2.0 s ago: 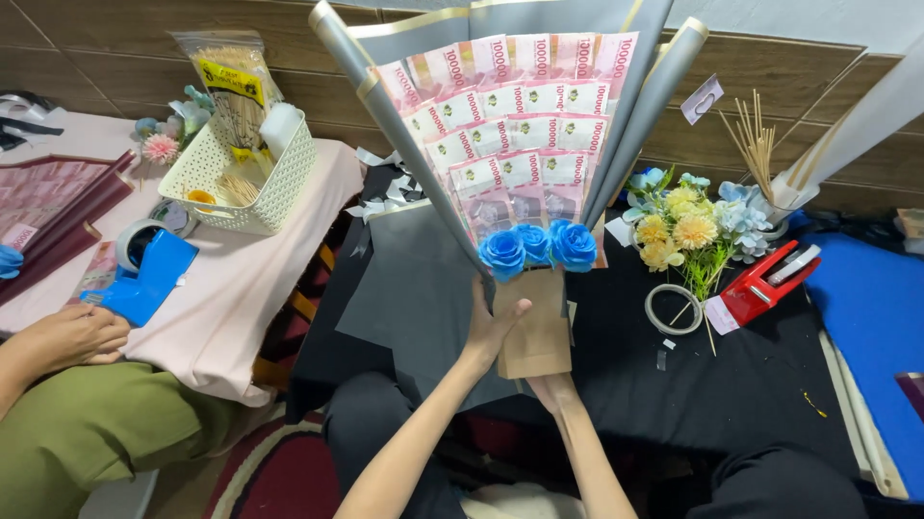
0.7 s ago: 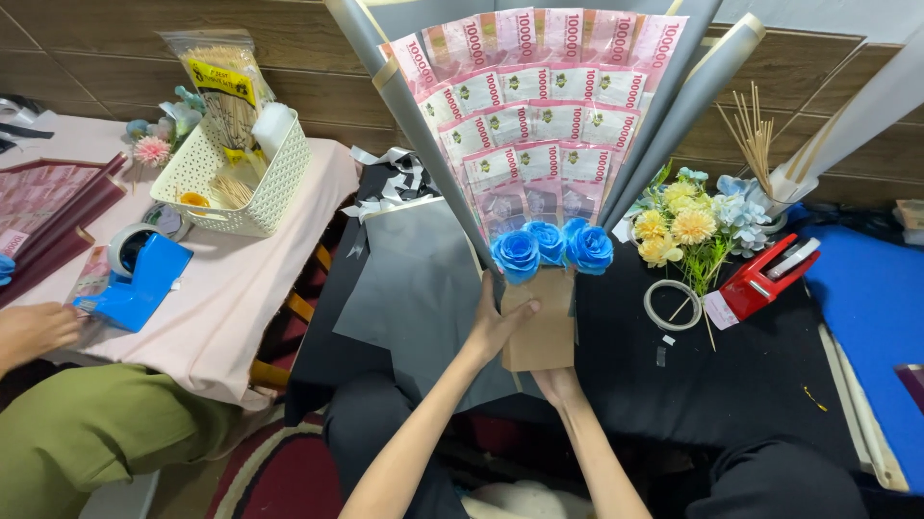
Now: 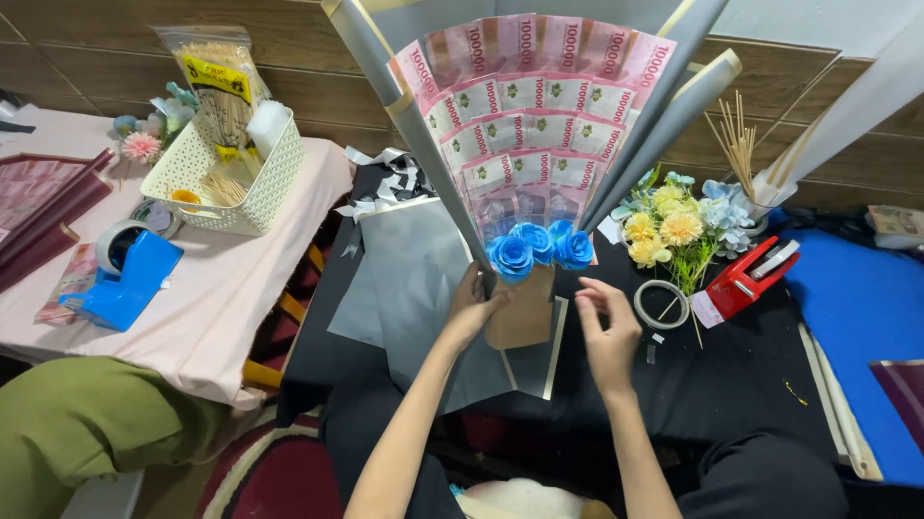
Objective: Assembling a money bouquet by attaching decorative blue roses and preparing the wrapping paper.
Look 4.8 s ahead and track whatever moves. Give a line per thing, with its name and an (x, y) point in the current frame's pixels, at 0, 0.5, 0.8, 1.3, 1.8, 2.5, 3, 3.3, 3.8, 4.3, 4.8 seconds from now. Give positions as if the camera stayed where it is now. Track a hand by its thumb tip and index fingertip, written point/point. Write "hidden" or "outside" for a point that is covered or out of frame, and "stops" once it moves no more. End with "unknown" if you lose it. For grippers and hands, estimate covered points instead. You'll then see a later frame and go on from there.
money bouquet with blue roses: (525, 159) (529, 168) (544, 175) (545, 178) (544, 179) (550, 180) (548, 177) (547, 176) (546, 177) (538, 177) (548, 176)
left hand: (522, 293)/(493, 260) (523, 303)/(489, 262) (523, 310)/(495, 262) (518, 309)/(496, 261) (511, 309)/(500, 263) (513, 311)/(501, 266) (511, 309)/(505, 279) (511, 309)/(506, 280) (512, 308)/(508, 282) (509, 309)/(497, 272) (523, 309)/(500, 266)
right hand: (579, 297)/(580, 280) (519, 287)/(520, 292) (516, 287)/(521, 305) (512, 286)/(518, 306) (512, 290)/(518, 304) (509, 279)/(518, 281) (509, 277)/(514, 283) (508, 278)/(513, 285) (510, 281)/(512, 283) (507, 282)/(515, 275) (544, 300)/(539, 281)

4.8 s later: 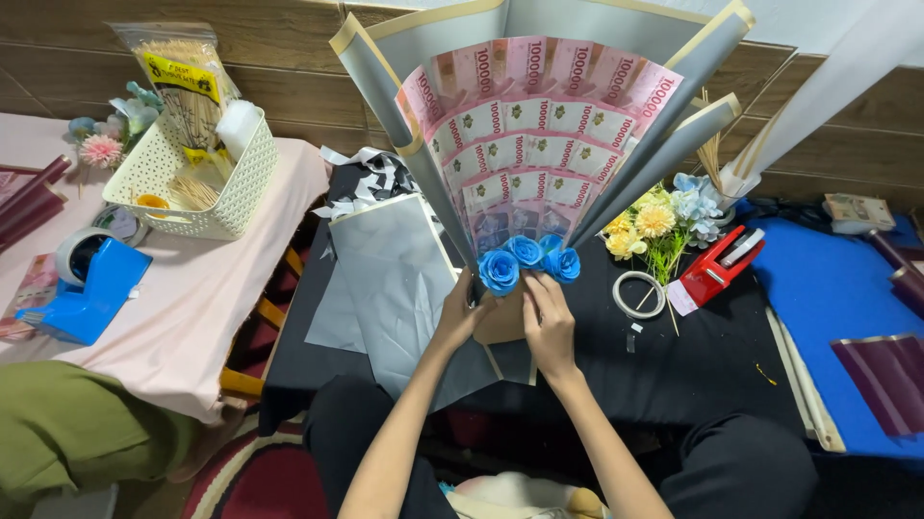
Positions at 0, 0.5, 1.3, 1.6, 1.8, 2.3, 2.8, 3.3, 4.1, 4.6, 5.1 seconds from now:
left hand: (505, 301)/(482, 261) (509, 299)/(488, 264) (506, 300)/(482, 257) (509, 294)/(478, 256) (506, 296)/(475, 257) (505, 290)/(465, 258) (516, 299)/(483, 260) (498, 286)/(486, 270) (500, 283)/(486, 266) (526, 296)/(482, 261) (518, 305)/(490, 277)
right hand: (526, 292)/(521, 273) (549, 275)/(533, 262) (550, 249)/(539, 234) (556, 267)/(550, 238) (556, 270)/(549, 247) (555, 289)/(592, 244) (522, 317)/(537, 284) (518, 320)/(531, 290) (516, 320)/(529, 295) (521, 314)/(535, 290) (523, 308)/(542, 280)

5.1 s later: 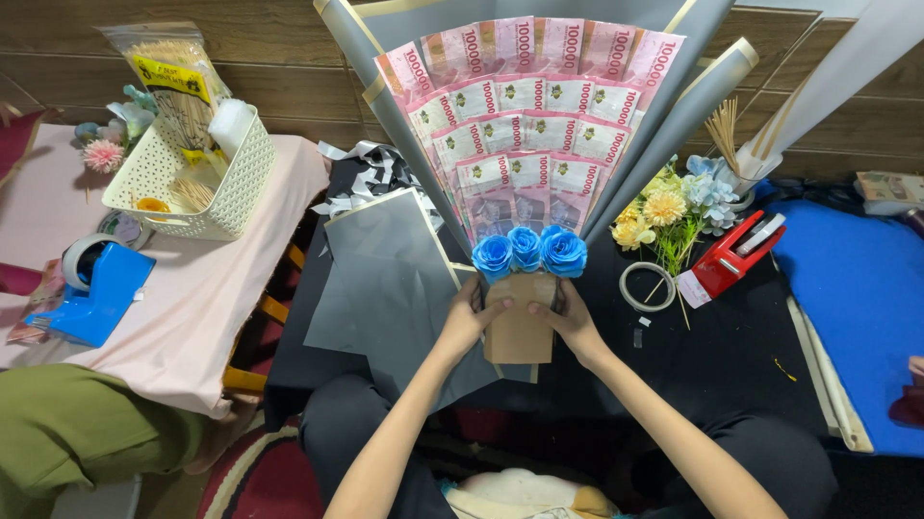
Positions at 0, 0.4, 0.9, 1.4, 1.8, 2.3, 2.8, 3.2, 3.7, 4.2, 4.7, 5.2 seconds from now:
money bouquet with blue roses: (525, 159) (504, 154) (500, 157) (514, 136) (533, 36) (525, 36) (520, 62) stops
gray gold-edged wrapping sheet: (399, 291) (399, 291) (399, 291) (399, 291) (405, 289) (403, 282) (409, 285) (400, 303) (411, 300) (418, 303) (428, 302) (416, 304)
gray gold-edged wrapping sheet: (333, 317) (333, 317) (333, 317) (333, 317) (333, 317) (333, 317) (333, 317) (333, 317) (333, 317) (499, 307) (509, 301) (499, 303)
left hand: (516, 302)/(489, 273) (509, 291)/(476, 270) (506, 288)/(473, 269) (513, 296)/(476, 258) (509, 338)/(505, 322) (509, 336)/(502, 325) (511, 332)/(503, 321) (428, 318)/(421, 298) (397, 345)/(367, 313) (453, 356)/(430, 321) (474, 350)/(457, 312) (448, 352)/(432, 312)
right hand: (523, 304)/(543, 274) (521, 312)/(535, 284) (525, 305)/(545, 270) (527, 309)/(539, 273) (536, 205)/(555, 176) (527, 193)/(537, 168) (542, 207)/(557, 179) (527, 357)/(510, 337) (527, 349)/(520, 332) (494, 360)/(499, 348) (493, 338)/(497, 330) (490, 356)/(487, 334)

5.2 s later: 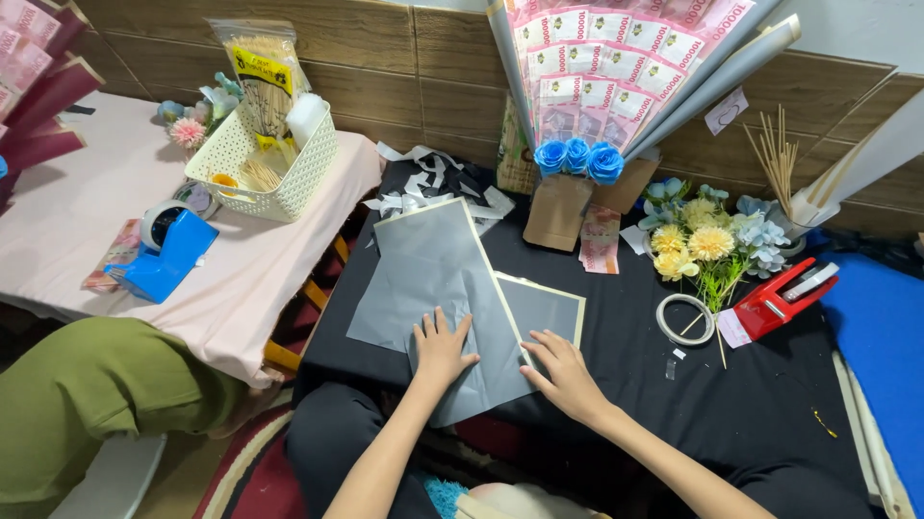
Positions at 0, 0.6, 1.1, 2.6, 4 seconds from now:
gray gold-edged wrapping sheet: (455, 306) (457, 307) (481, 312) (509, 330) (506, 330)
gray gold-edged wrapping sheet: (537, 317) (536, 311) (406, 301) stops
left hand: (478, 358)/(467, 317) (476, 356)/(468, 318) (493, 341)/(491, 315) (502, 327)/(497, 299) (508, 309)/(524, 294)
right hand: (521, 368)/(520, 346) (530, 359)/(529, 345) (534, 356)/(548, 363) (572, 375)/(587, 384) (588, 329)/(586, 307)

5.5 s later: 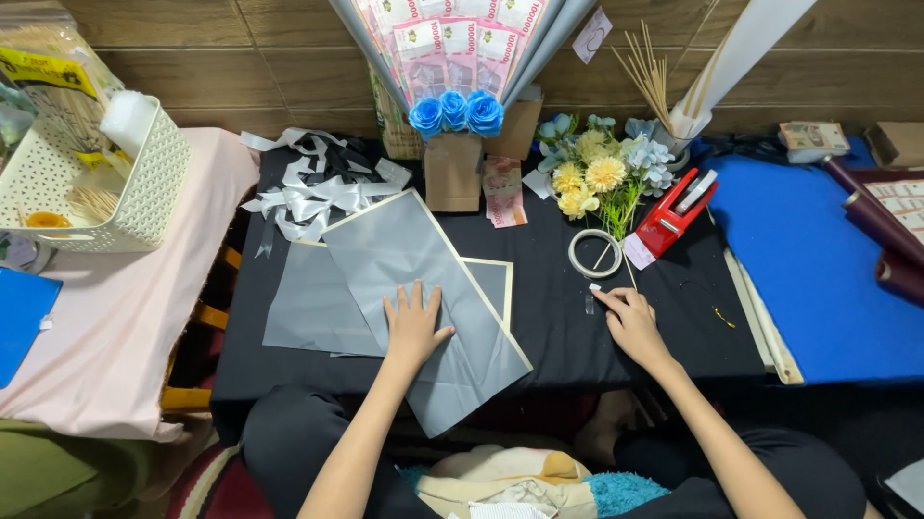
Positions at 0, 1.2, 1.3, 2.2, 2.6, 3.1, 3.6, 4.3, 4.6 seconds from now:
gray gold-edged wrapping sheet: (424, 306) (424, 306) (424, 306) (424, 306) (413, 305) (413, 303) (410, 298) (406, 301) (398, 302)
left hand: (452, 331)/(436, 291) (450, 322)/(437, 290) (433, 310)/(419, 286) (366, 309)/(331, 273) (359, 299)/(347, 286) (355, 291)/(339, 272) (356, 295)/(325, 269) (403, 338)/(412, 307) (404, 340)/(416, 308)
right hand: (609, 315)/(591, 294) (535, 311)/(532, 300) (510, 320)/(514, 310) (472, 319)/(471, 298) (468, 319)/(469, 294) (464, 317)/(451, 289) (469, 317)/(473, 277) (465, 318)/(473, 286) (452, 324)/(437, 306)

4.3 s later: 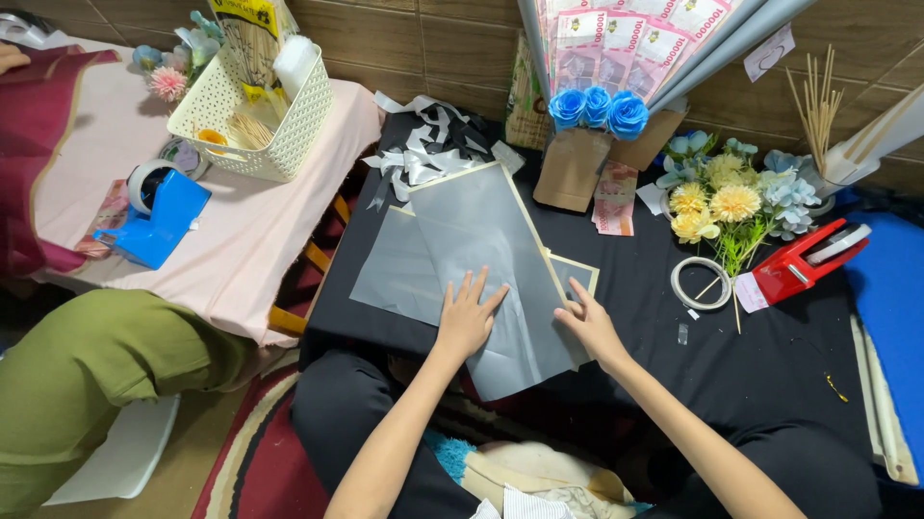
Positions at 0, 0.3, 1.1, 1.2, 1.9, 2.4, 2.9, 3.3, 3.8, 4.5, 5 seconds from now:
gray gold-edged wrapping sheet: (494, 280) (487, 279) (475, 273) stops
left hand: (491, 314)/(507, 287) (490, 316)/(510, 288) (495, 300)/(494, 258) (490, 301)/(494, 268) (491, 327)/(484, 275) (488, 341)/(478, 277) (487, 343)/(475, 280) (484, 352)/(482, 291) (483, 354)/(482, 293) (482, 351)/(479, 311) (482, 351)/(479, 313)
right hand: (559, 311)/(571, 282) (548, 313)/(535, 292) (495, 341)/(500, 305) (496, 336)/(503, 303) (498, 315)/(506, 283) (497, 316)/(503, 280) (496, 317)/(503, 280) (498, 317)/(502, 280) (498, 316)/(501, 280) (498, 316)/(501, 280) (622, 265)/(616, 247)

